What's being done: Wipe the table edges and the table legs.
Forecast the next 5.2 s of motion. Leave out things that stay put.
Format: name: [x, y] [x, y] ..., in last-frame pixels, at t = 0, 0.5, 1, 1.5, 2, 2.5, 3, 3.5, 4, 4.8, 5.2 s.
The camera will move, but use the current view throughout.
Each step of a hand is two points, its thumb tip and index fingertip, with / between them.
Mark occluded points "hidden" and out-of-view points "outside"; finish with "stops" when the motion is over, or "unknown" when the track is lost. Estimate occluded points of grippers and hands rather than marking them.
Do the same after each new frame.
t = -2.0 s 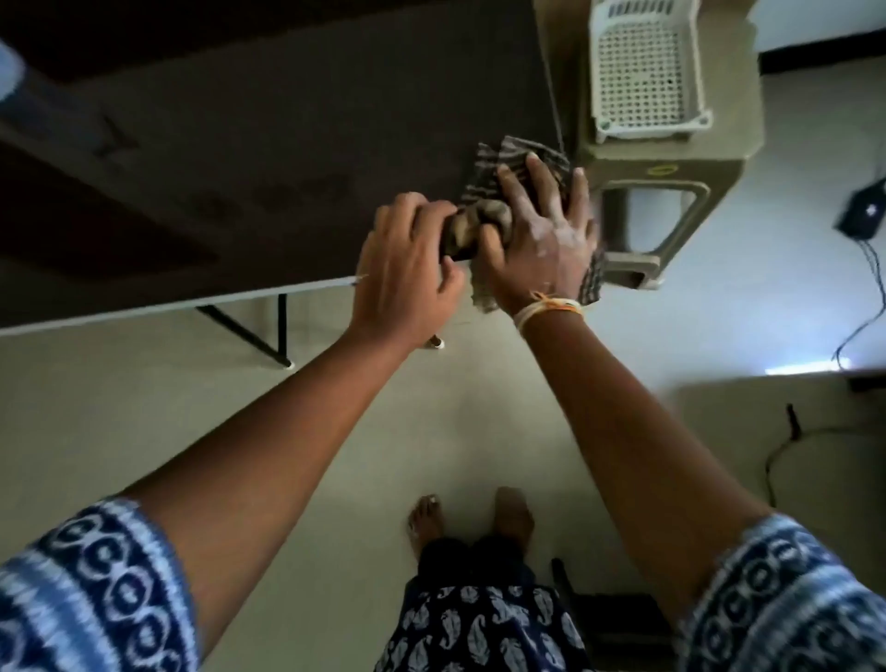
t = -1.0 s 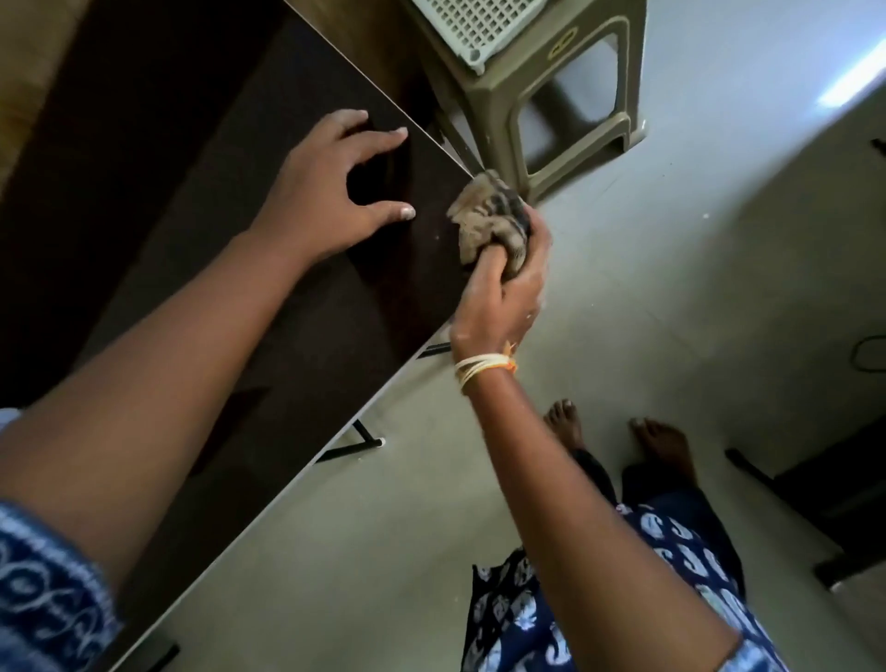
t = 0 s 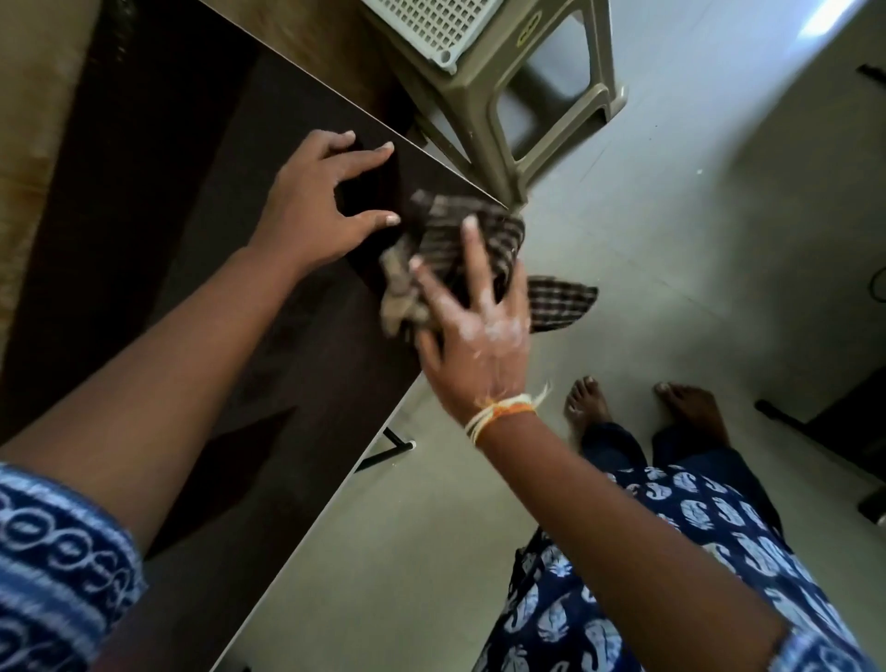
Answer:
brown checked cloth: [464, 263] [470, 183] [428, 200] [390, 173] [347, 145] [344, 137] [293, 110] [396, 168] [277, 94] [185, 24] outside
left hand: [391, 218]/[385, 142] [379, 222]/[382, 144] [314, 140]/[235, 77] [289, 143]/[224, 70] [290, 142]/[229, 72] [290, 149]/[224, 71] [288, 152]/[220, 77] [286, 144]/[222, 79] [208, 109]/[125, 56] [188, 92]/[96, 74] [187, 86]/[110, 112]
right hand: [421, 332]/[419, 271] [477, 190]/[490, 164] [378, 162]/[401, 146] [341, 149]/[353, 133] [268, 107]/[296, 99] [275, 122]/[301, 114] [216, 79]/[265, 73] [323, 164]/[350, 148] [180, 69]/[239, 74] outside [66, 31]/[78, 21]

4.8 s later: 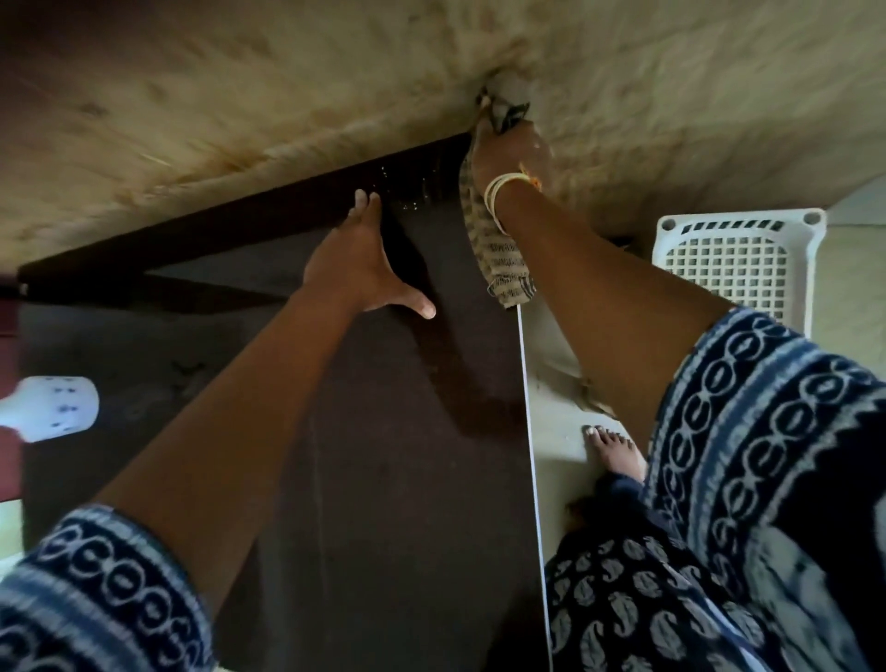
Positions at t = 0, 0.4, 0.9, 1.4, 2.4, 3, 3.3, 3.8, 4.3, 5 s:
brown checked cloth: [491, 194] [449, 167] [451, 162] [431, 199] [426, 186] [421, 178] [430, 177] [467, 122] [503, 245] [527, 473]
left hand: [432, 315]/[375, 189] [437, 314]/[358, 215] [432, 313]/[347, 208] [431, 311]/[350, 208] [438, 314]/[357, 208] [434, 315]/[354, 205] [435, 312]/[352, 205] [433, 313]/[346, 206] [431, 313]/[345, 211] [464, 504]/[471, 438]
right hand: [489, 106]/[507, 134] [381, 198]/[402, 158] [392, 186]/[412, 153] [435, 223]/[431, 194] [405, 247]/[397, 220] [396, 230]/[393, 192] [408, 236]/[405, 202] [439, 123]/[472, 123] [471, 269]/[534, 230] [493, 492]/[551, 458]

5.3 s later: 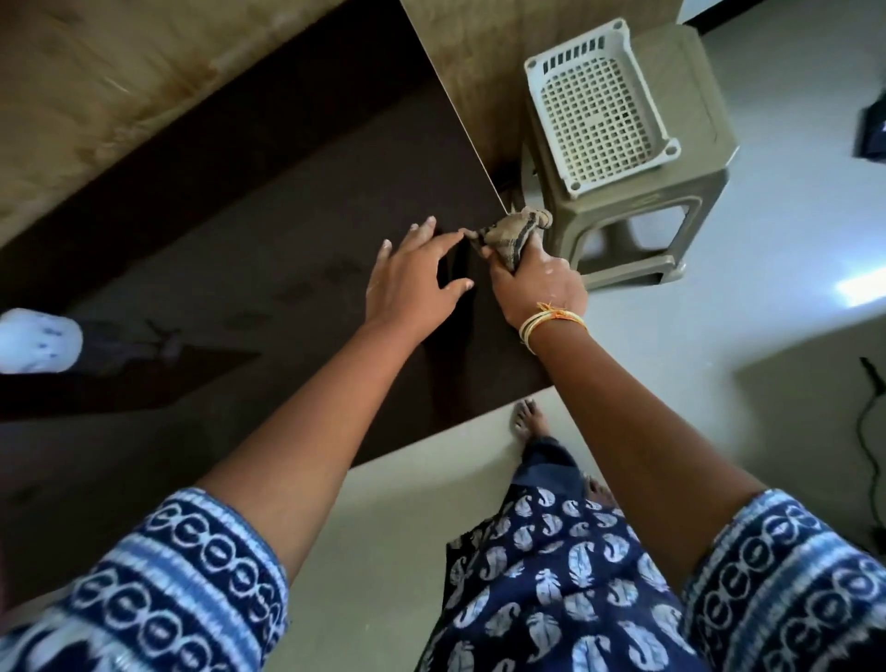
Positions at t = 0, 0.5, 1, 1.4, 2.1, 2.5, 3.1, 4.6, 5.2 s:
brown checked cloth: [512, 238] [562, 344] [494, 396] [376, 445] [210, 510] [167, 526] [98, 557] outside [11, 598]
left hand: [466, 277]/[457, 223] [467, 407]/[460, 389] [339, 462]/[373, 473] [212, 502]/[247, 497] [69, 557]/[120, 544] [4, 582]/[67, 561] outside/[47, 564] outside/[19, 581] [37, 614]/[51, 591]
right hand: [490, 247]/[523, 238] [538, 334]/[566, 331] [465, 385]/[478, 395] [331, 437]/[369, 431] [152, 506]/[190, 497] [101, 527]/[164, 509] [42, 555]/[82, 543] outside outside/[35, 590]

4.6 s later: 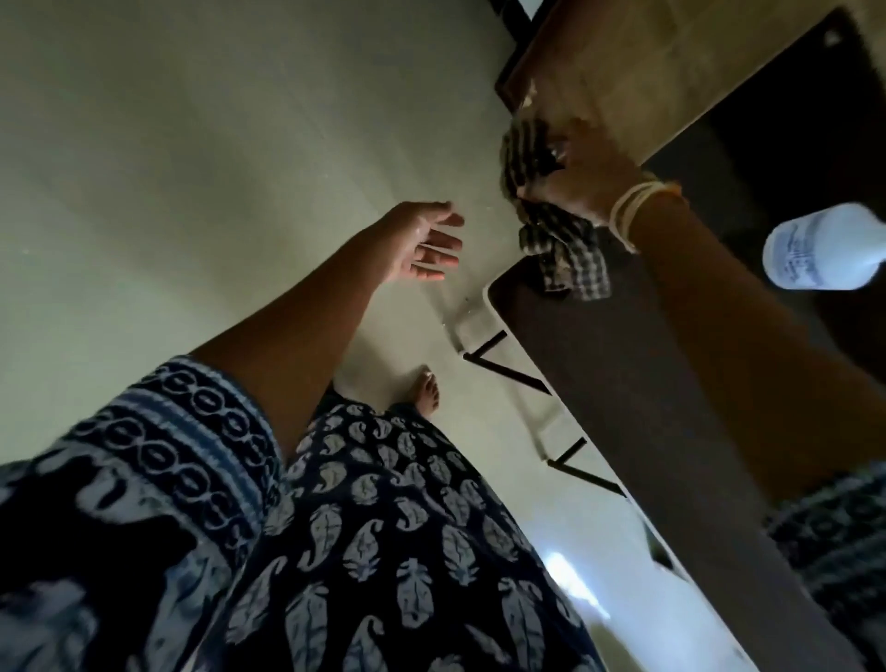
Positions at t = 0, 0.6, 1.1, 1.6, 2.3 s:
brown checked cloth: [547, 215] [483, 273] [615, 256] [662, 214] [786, 94]
left hand: [453, 213]/[468, 235] [458, 304]/[481, 305] [470, 285]/[488, 288] [551, 208]/[565, 215] [709, 127]/[685, 133]
right hand: [516, 184]/[539, 141] [476, 276]/[488, 292] [525, 215]/[544, 221] [592, 161]/[622, 179] [773, 30]/[773, 53]

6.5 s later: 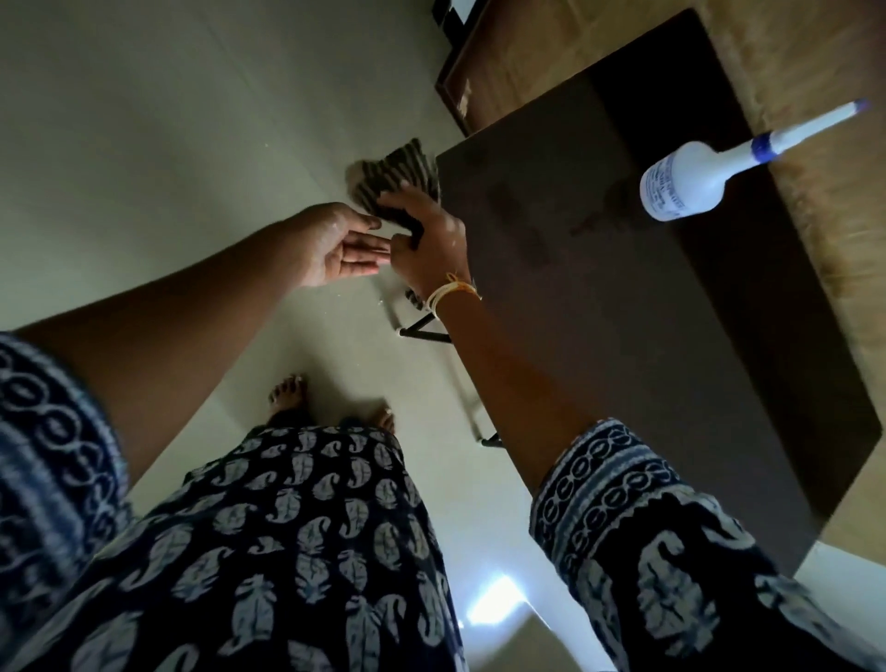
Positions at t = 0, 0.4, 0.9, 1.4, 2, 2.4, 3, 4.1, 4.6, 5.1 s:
brown checked cloth: [399, 191] [473, 327] [628, 374] [699, 314] [750, 240] [774, 132] [698, 108] [814, 386] [832, 404] [834, 438]
left hand: [381, 235]/[392, 247] [452, 285]/[447, 295] [690, 381]/[657, 375] [748, 308]/[729, 295] [785, 232]/[783, 212] [779, 140]/[762, 122] [718, 174]/[710, 141] [855, 390]/[848, 348] [846, 408]/[849, 357] [852, 421]/[863, 391]
right hand: [404, 247]/[386, 206] [506, 335]/[489, 292] [685, 399]/[678, 336] [763, 325]/[748, 303] [794, 227]/[775, 222] [826, 104]/[801, 106] [726, 89]/[722, 93] [855, 359]/[843, 379] outside/[872, 419] [873, 455]/[865, 458]

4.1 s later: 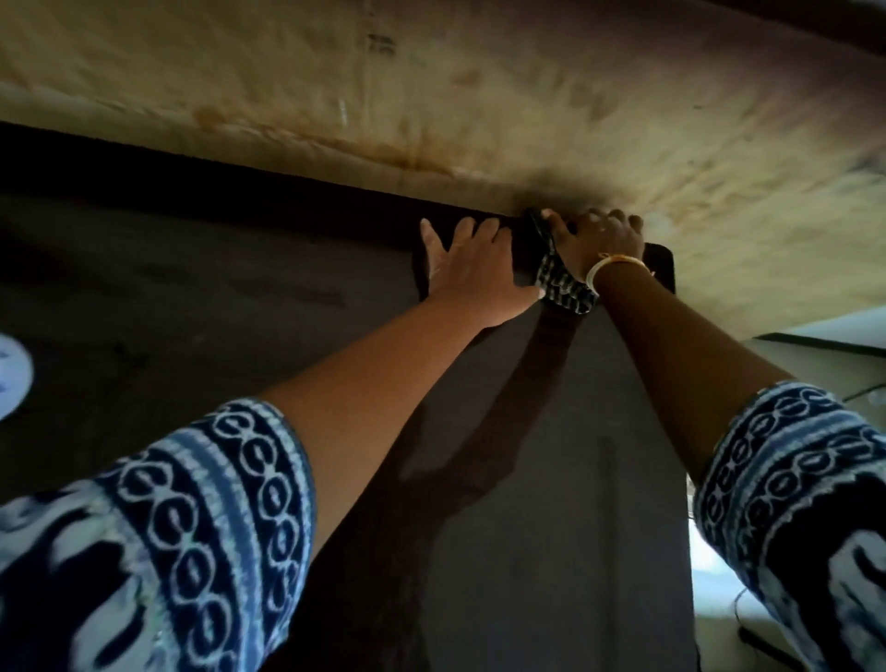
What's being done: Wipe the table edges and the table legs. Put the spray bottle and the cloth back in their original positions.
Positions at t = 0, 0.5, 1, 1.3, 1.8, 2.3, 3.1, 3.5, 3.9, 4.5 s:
brown checked cloth: [558, 266] [600, 262] [635, 301] [639, 406] [633, 648] outside outside outside outside outside
left hand: [543, 285]/[504, 228] [560, 310]/[521, 232] [546, 357]/[532, 295] [542, 436]/[528, 373] outside outside outside outside outside [18, 566]/[41, 560]
right hand: [546, 214]/[581, 227] [642, 226]/[654, 240] [678, 296]/[684, 295] [656, 422]/[692, 405] outside/[713, 663] outside outside outside outside [252, 546]/[288, 508]

